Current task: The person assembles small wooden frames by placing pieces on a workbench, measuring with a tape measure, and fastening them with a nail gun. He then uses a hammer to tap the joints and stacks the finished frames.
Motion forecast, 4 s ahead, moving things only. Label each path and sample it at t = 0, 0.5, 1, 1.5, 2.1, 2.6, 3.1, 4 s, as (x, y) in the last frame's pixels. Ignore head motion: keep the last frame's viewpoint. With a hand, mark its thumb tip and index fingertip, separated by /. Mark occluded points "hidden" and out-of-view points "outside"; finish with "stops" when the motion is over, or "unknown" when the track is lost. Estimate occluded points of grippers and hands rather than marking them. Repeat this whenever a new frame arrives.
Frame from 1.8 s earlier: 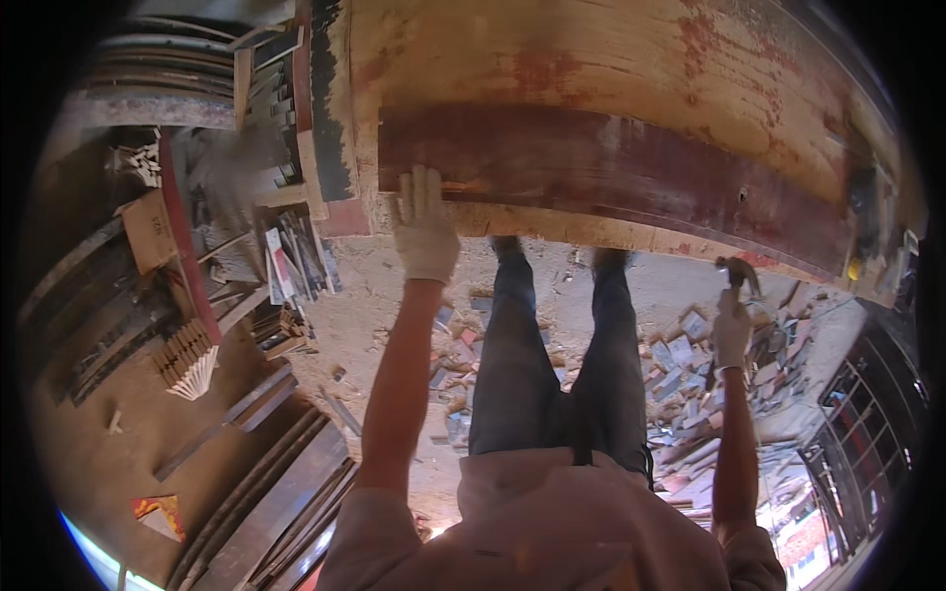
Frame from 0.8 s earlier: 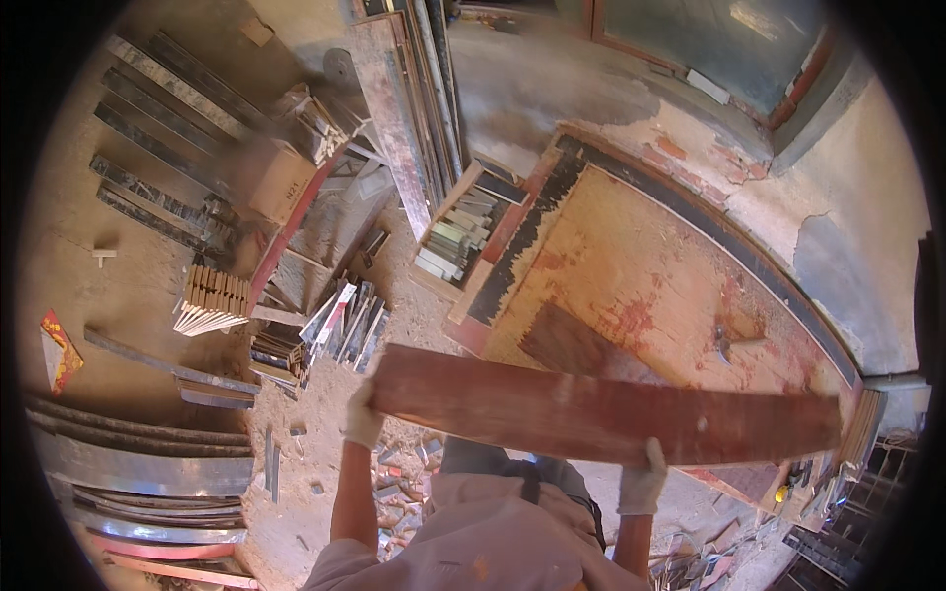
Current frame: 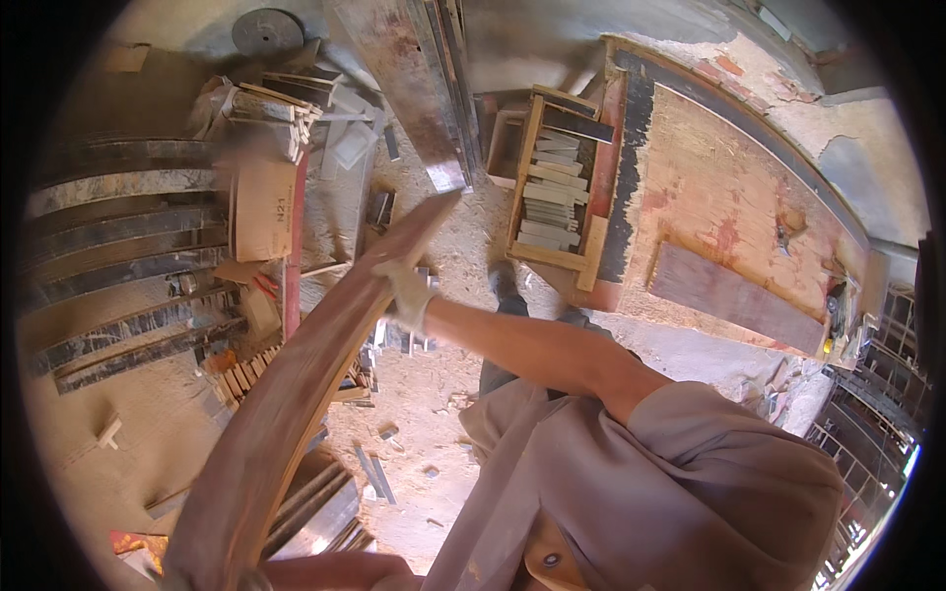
long reddish-brown plywood board: (318, 362) (384, 115) (417, 68) (438, 28) stops
thin gray-faced wooden strip: hidden hidden hidden (842, 271) (842, 271) (842, 271) (842, 267) (783, 310)
left hand: (163, 552)/(143, 546) (381, 21)/(348, 18) outside (654, 300)/(650, 271) (758, 331)/(766, 305) (780, 338)/(788, 307) (779, 341)/(787, 309) (772, 312)/(774, 299)
right hand: (379, 262)/(370, 267) (595, 241)/(583, 240) (599, 427)/(583, 431) (652, 448)/(642, 446) (777, 416)/(773, 414) (837, 319)/(839, 311) (847, 279)/(849, 272) (810, 351)/(817, 336)

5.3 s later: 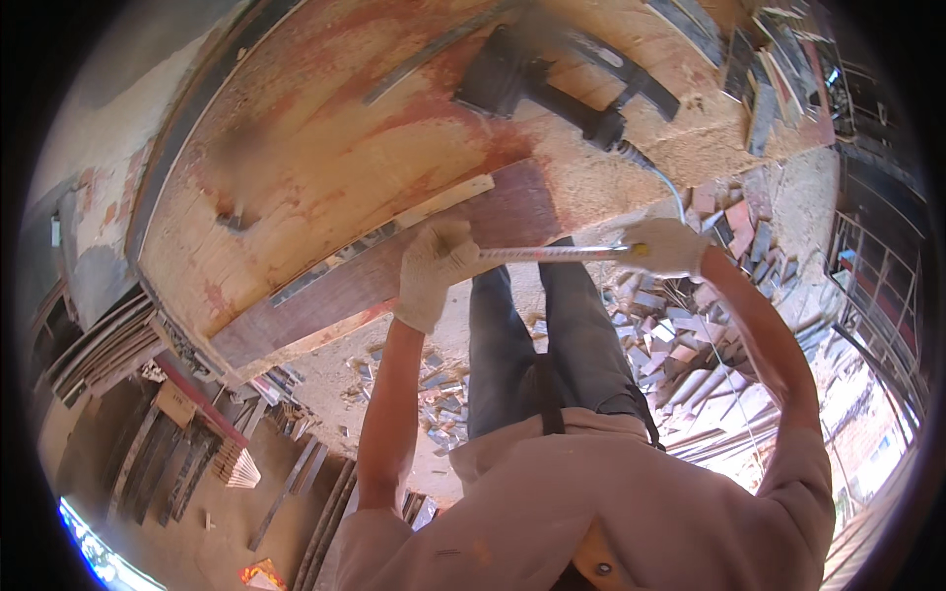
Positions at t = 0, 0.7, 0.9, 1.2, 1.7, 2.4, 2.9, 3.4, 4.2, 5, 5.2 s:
thin gray-faced wooden strip: (381, 233) (382, 238) (288, 277) (378, 269) (381, 246) (382, 237) (385, 233) (381, 239) (384, 232) (386, 238) (385, 241)
yellow tape measure: (639, 251) (648, 255) (647, 252) (623, 251) (653, 222) (640, 153) (632, 155) (616, 168) (589, 191) stops
black pneumatic nail gun: (554, 81) (554, 81) (554, 81) (554, 81) (554, 81) (554, 81) (554, 81) (554, 81) (557, 76) (557, 236) (553, 239)
left hand: (473, 247)/(465, 230) (361, 254)/(354, 232) (281, 258)/(271, 255) (345, 284)/(338, 292) (422, 250)/(392, 219) (420, 230)/(415, 202) (419, 227)/(416, 201) (419, 228)/(419, 206) (420, 230)/(421, 212) (426, 224)/(423, 203) (427, 228)/(425, 204)
right hand: (625, 259)/(628, 247) (635, 233)/(630, 242) (637, 229)/(631, 239) (613, 229)/(608, 241) (636, 215)/(642, 222) (631, 155)/(637, 152) (627, 160)/(627, 154) (598, 182)/(626, 154) (538, 101)/(568, 55) (571, 225)/(595, 243) (568, 228)/(591, 241)

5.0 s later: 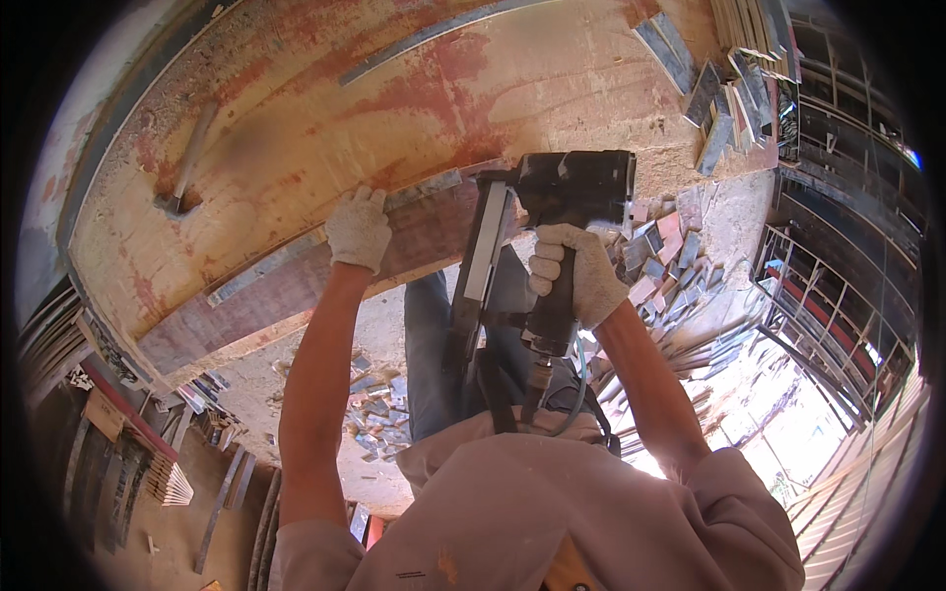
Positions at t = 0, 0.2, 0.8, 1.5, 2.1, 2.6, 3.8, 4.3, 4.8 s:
thin gray-faced wooden strip: (331, 230) (330, 233) (330, 232) (333, 230) (361, 209) stops
black pneumatic nail gun: (544, 236) (538, 239) (536, 237) (532, 236) (520, 234) (496, 236) (362, 287) (309, 301) (245, 336)
left hand: (379, 217)/(378, 194) (380, 221)/(379, 196) (379, 224)/(380, 199) (421, 205)/(415, 182) (421, 206)/(416, 187) (414, 208)/(407, 188) (262, 272)/(254, 255) (261, 272)/(254, 258) (237, 292)/(226, 275)
right hand: (547, 228)/(569, 246) (541, 230)/(564, 244) (541, 226)/(566, 242) (538, 231)/(555, 245) (521, 228)/(533, 236) (505, 219)/(526, 232) (374, 264)/(376, 270) (318, 283)/(319, 286) (252, 317)/(257, 322)

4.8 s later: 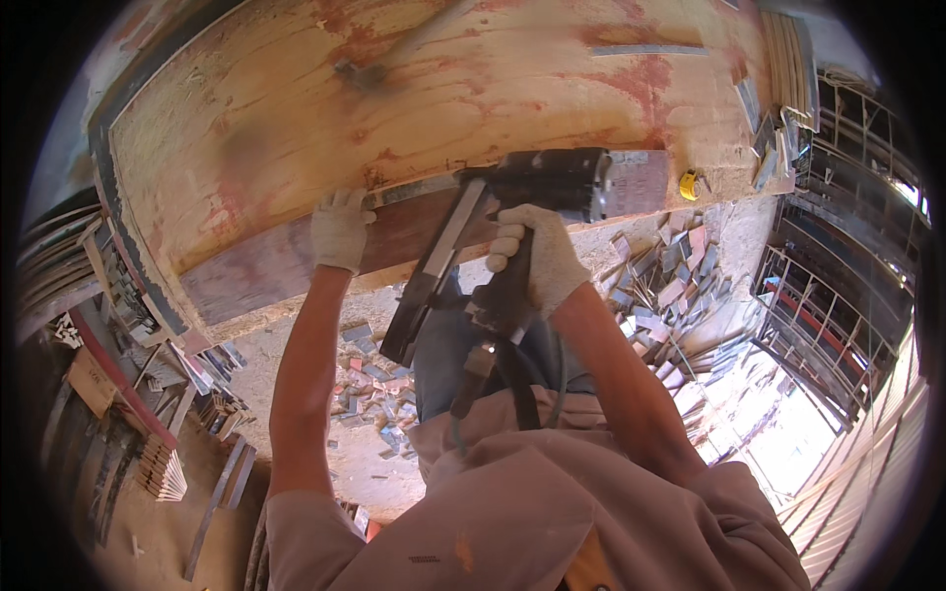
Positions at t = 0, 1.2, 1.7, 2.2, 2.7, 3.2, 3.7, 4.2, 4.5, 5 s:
thin gray-faced wooden strip: (650, 50) (650, 50) (548, 75) (291, 266) (282, 234) (289, 224) (291, 222) (302, 222) stops
black pneumatic nail gun: (510, 225) (579, 249) (562, 260) (582, 243) (580, 246) (537, 266) (449, 278) (424, 261) (415, 252) (388, 258)
left hand: (370, 215)/(362, 192) (559, 87)/(551, 42) (434, 109)/(437, 97) (234, 291)/(232, 287) (300, 243)/(295, 221) (298, 231)/(294, 212) (302, 231)/(303, 208) (316, 232)/(318, 214) (320, 230)/(321, 217) (318, 234)/(312, 215)
right hand: (509, 210)/(518, 216) (568, 239)/(571, 246) (572, 252)/(565, 257) (570, 235)/(572, 242) (564, 233)/(563, 234) (527, 264)/(531, 272) (437, 288)/(446, 298) (411, 269)/(418, 283) (404, 258)/(409, 266) (376, 258)/(381, 269)

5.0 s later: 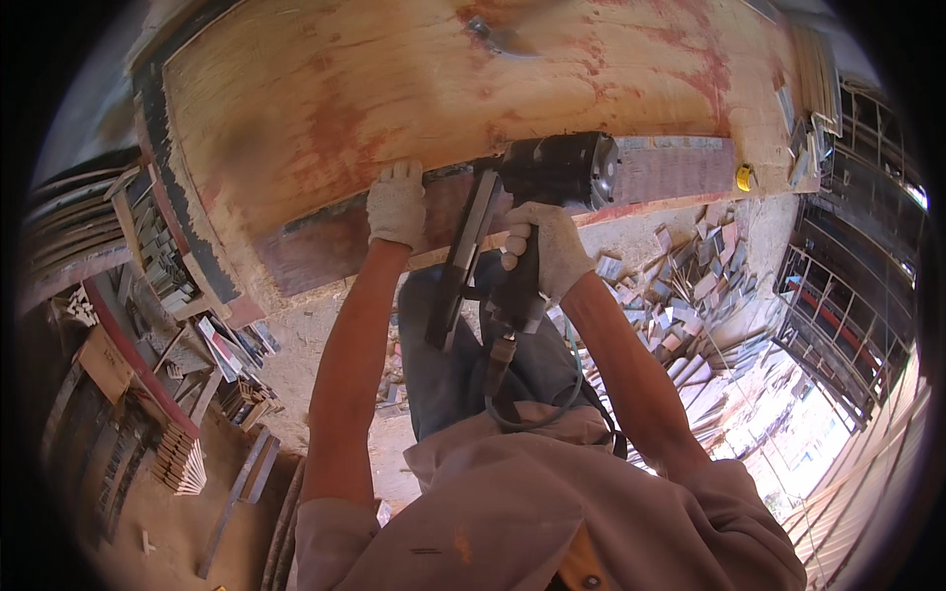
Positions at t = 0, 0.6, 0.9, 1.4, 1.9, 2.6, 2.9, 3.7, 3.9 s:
claw hammer: (517, 25) (517, 25) (517, 25) (517, 25) (517, 25) (517, 25) (517, 25) (598, 72) (617, 165)
black pneumatic nail gun: (529, 210) (442, 233) (433, 237) (374, 262) (352, 260) (614, 244) (762, 190) (763, 106) (763, 106)
left hand: (415, 193)/(411, 173) (319, 226)/(315, 208) (323, 225)/(317, 207) (316, 227)/(309, 209) (287, 244)/(275, 225) (366, 242)/(343, 219) (480, 168)/(456, 132) (599, 110)/(576, 102) (577, 171)/(554, 144)
right hand: (517, 208)/(527, 218) (435, 235)/(443, 244) (428, 234)/(429, 244) (368, 257)/(368, 262) (342, 262)/(341, 267) (623, 217)/(619, 229) (747, 191)/(746, 201) (690, 95)/(688, 51) (631, 169)/(603, 146)

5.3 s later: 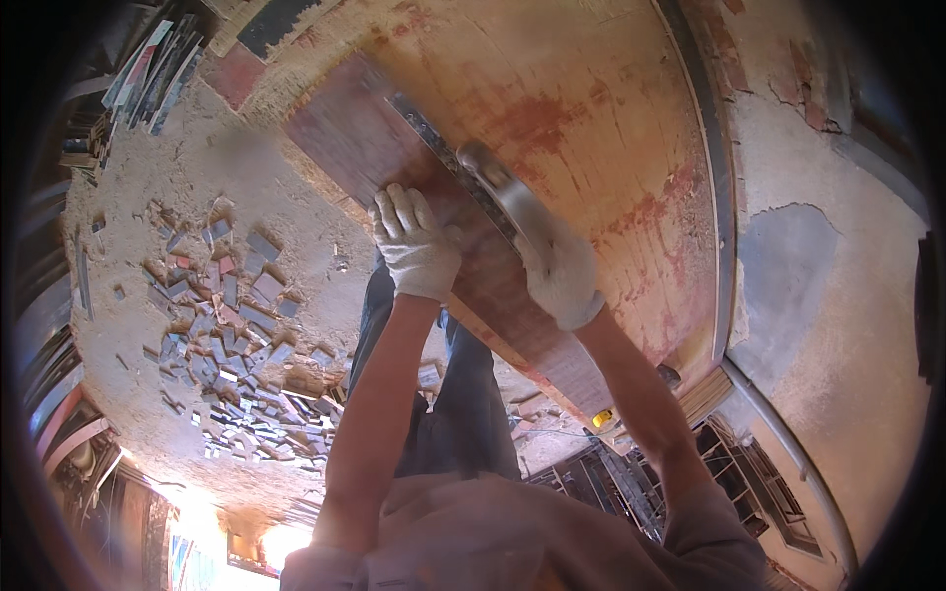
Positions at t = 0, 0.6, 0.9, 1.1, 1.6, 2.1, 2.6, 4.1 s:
long reddish-brown plywood board: (480, 259) (480, 259) (480, 259) (480, 259) (528, 242) (537, 259) (537, 259) (559, 283)
claw hammer: (510, 207) (519, 256) (528, 329) (551, 390) (584, 423) (617, 339) (628, 349) (548, 434)
thin gray-faced wooden strip: (564, 328) (564, 328) (564, 328) (564, 328) (623, 324) (625, 315) (625, 315) hidden
thin gray-faced wooden strip: (451, 160) (451, 160) (451, 160) (451, 160) (494, 139) (526, 170) (526, 170) hidden
left hand: (450, 227)/(410, 189) (439, 225)/(399, 185) (492, 251)/(504, 193) (518, 277)/(540, 252) (540, 218)/(567, 199) (543, 256)/(583, 227) (538, 250)/(578, 224) (552, 388)/(589, 360)
right hand: (514, 238)/(525, 222) (508, 283)/(524, 277) (514, 335)/(514, 340) (536, 386)/(518, 394) (577, 420)/(559, 419) (605, 342)/(605, 339) (608, 352)/(598, 348) (541, 435)/(520, 433)

